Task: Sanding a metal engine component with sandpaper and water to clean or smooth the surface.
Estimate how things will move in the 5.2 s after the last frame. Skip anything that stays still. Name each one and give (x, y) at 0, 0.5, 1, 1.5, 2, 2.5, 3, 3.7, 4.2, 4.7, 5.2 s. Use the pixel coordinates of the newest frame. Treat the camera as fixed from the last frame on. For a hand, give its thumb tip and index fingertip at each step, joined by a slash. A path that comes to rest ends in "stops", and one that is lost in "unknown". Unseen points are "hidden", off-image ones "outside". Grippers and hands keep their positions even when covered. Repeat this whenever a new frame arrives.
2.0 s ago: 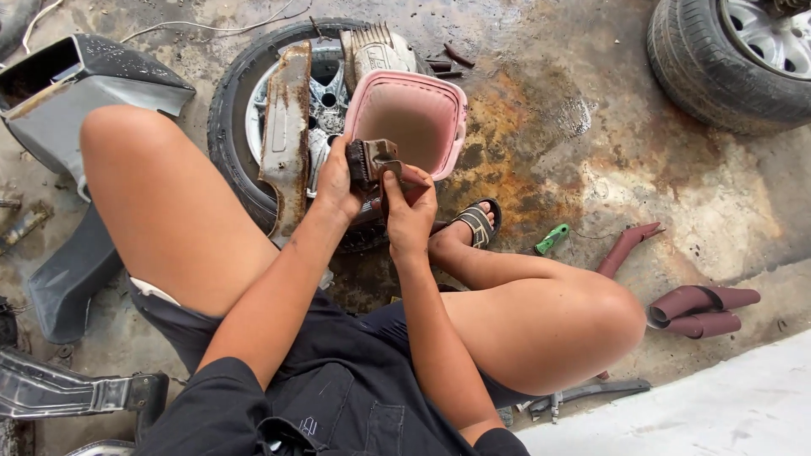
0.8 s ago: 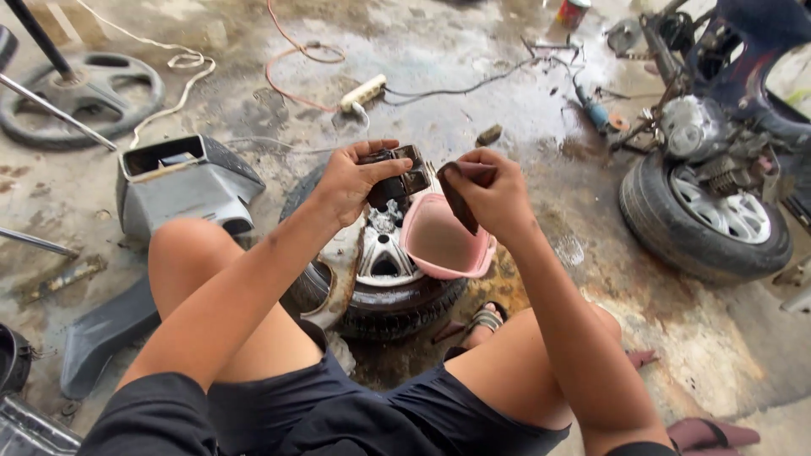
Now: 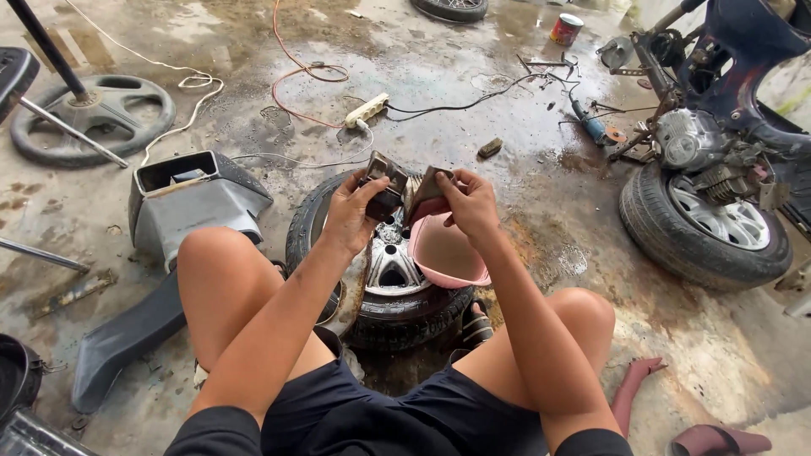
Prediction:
folded piece of maroon sandpaper: (430, 195) (437, 164) (422, 165) (411, 171) (418, 173) (412, 177) (418, 175) (413, 179) (412, 183) (411, 190) (405, 192)
left hand: (384, 179)/(373, 171) (390, 170)/(375, 158) (397, 176)/(386, 167) (402, 176)/(381, 167) (397, 174)/(382, 174) (391, 177)/(384, 177) (408, 181)/(395, 168) (383, 163)/(371, 176) (393, 163)/(385, 179) (392, 165)/(380, 175) (394, 178)/(379, 191)
right hand: (439, 173)/(438, 184) (450, 168)/(453, 152) (409, 188)/(413, 164) (419, 203)/(403, 177) (423, 190)/(427, 186) (387, 245)/(396, 181) (419, 210)/(406, 166) (412, 228)/(394, 179) (414, 229)/(398, 177) (417, 236)/(403, 185) (410, 244)/(397, 189)

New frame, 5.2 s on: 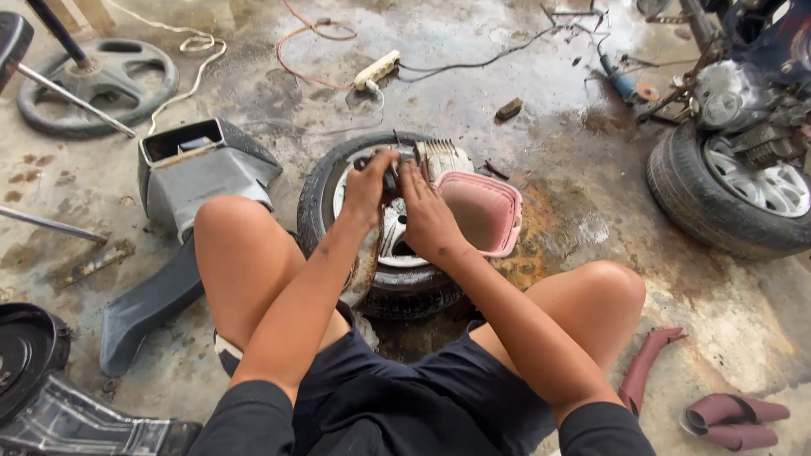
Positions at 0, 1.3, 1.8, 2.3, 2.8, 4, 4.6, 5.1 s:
folded piece of maroon sandpaper: (413, 166) (417, 167) (420, 164) (421, 160) (424, 163) (421, 174) (427, 177) (428, 171)
left hand: (403, 150)/(387, 164) (409, 147)/(397, 158) (398, 142)/(384, 155) (405, 134)/(394, 145) (405, 138)/(395, 148) (406, 148)/(397, 175) (405, 144)/(402, 171) (414, 152)/(404, 175)
right hand: (417, 220)/(405, 163) (423, 226)/(407, 168) (423, 218)/(406, 160) (424, 213)/(410, 155) (430, 209)/(418, 156) (425, 218)/(410, 169) (426, 195)/(418, 178) (434, 210)/(420, 166)

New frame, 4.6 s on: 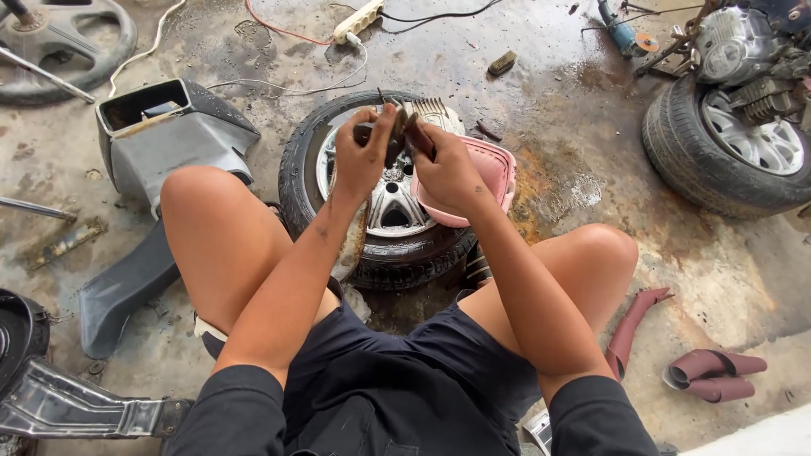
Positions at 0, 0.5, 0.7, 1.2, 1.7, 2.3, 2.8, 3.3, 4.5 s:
left hand: (392, 100)/(391, 131) (402, 109)/(393, 135) (400, 109)/(391, 135) (403, 115)/(393, 147) (408, 120)/(397, 148) (401, 107)/(394, 138) (402, 121)/(393, 137) (406, 109)/(394, 137) (407, 113)/(397, 134)
right hand: (417, 156)/(408, 138) (426, 172)/(410, 124) (427, 171)/(412, 128) (425, 172)/(412, 130) stops

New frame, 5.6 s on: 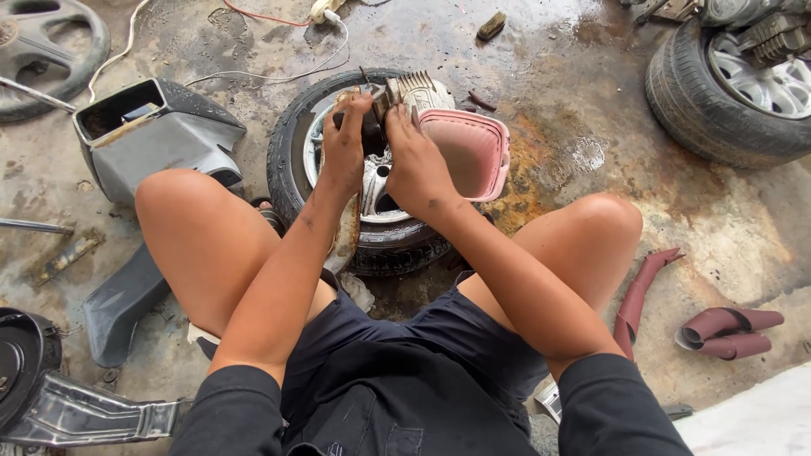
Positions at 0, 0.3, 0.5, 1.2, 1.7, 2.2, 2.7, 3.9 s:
left hand: (380, 107)/(372, 96) (388, 118)/(386, 113) (378, 120)/(374, 111) (368, 113)/(366, 89) (379, 133)/(366, 96) (374, 140)/(368, 103) (381, 126)/(373, 106) (322, 84)/(354, 103)
right hand: (402, 162)/(392, 108) (405, 163)/(396, 106) (400, 167)/(388, 110) (398, 160)/(382, 103) (402, 162)/(383, 103) (404, 165)/(396, 113) (407, 164)/(400, 107) (403, 138)/(396, 99)

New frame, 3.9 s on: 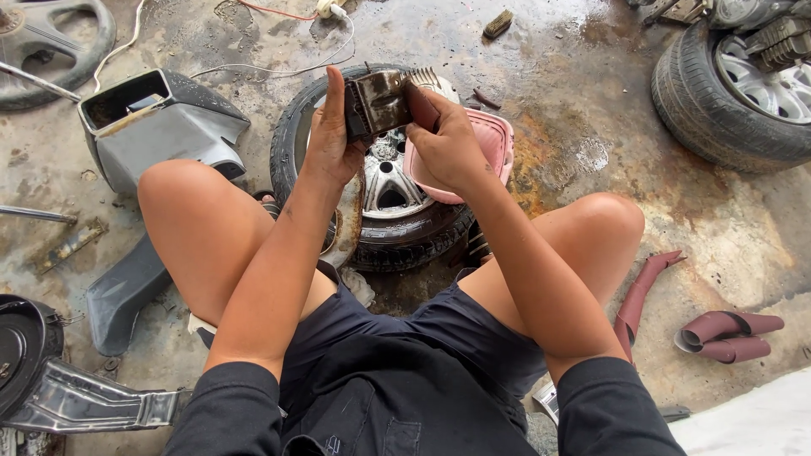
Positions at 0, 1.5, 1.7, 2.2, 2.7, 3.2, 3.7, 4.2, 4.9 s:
folded piece of maroon sandpaper: (422, 106) (406, 106) (410, 108) (401, 107) (410, 100) (425, 101) (409, 105) (417, 109) (398, 108)
left hand: (330, 75)/(362, 95) (387, 108)/(382, 104) (391, 110)/(383, 104) (380, 97)/(375, 94) (372, 97)/(371, 88) (349, 78)/(361, 70) (374, 89)/(372, 80) (380, 93)/(380, 95) (377, 91)/(373, 102)
right hand: (410, 131)/(404, 92) (415, 160)/(403, 101) (417, 156)/(406, 99) (408, 162)/(396, 106) (425, 138)/(410, 90) (425, 128)/(412, 83) (418, 144)/(405, 83) (409, 159)/(398, 101) (402, 156)/(395, 105)

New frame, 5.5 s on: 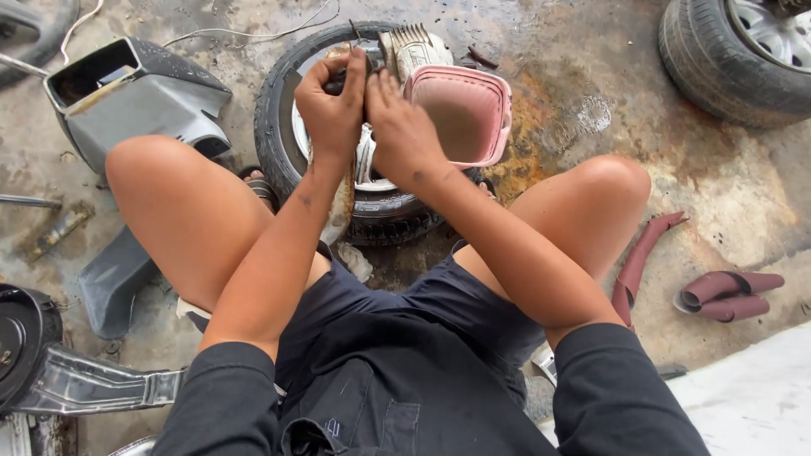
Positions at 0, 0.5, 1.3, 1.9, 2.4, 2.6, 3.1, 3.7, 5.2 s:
small dark metal engine part: (345, 80) (341, 84) (357, 77) (361, 77) (346, 78) (343, 81) (354, 84) (346, 85) (343, 89)
folded piece of maroon sandpaper: (380, 81) (383, 80) (399, 71) (403, 75) (404, 77) (403, 77) (432, 66) (411, 79) (407, 81)
left hand: (360, 57)/(358, 68) (358, 59)/(358, 72) (324, 45)/(332, 57) (351, 56)/(353, 66) (358, 66)/(355, 68) (356, 65)/(351, 71) (353, 67)/(351, 71) (371, 72)/(364, 70) (366, 71)/(364, 81)
right hand: (395, 133)/(377, 79) (388, 131)/(377, 80) (399, 97)/(377, 65) (399, 135)/(381, 74) (404, 137)/(385, 74) (403, 129)/(378, 70) (440, 93)/(417, 52) (401, 139)/(391, 74) (407, 120)/(388, 74)

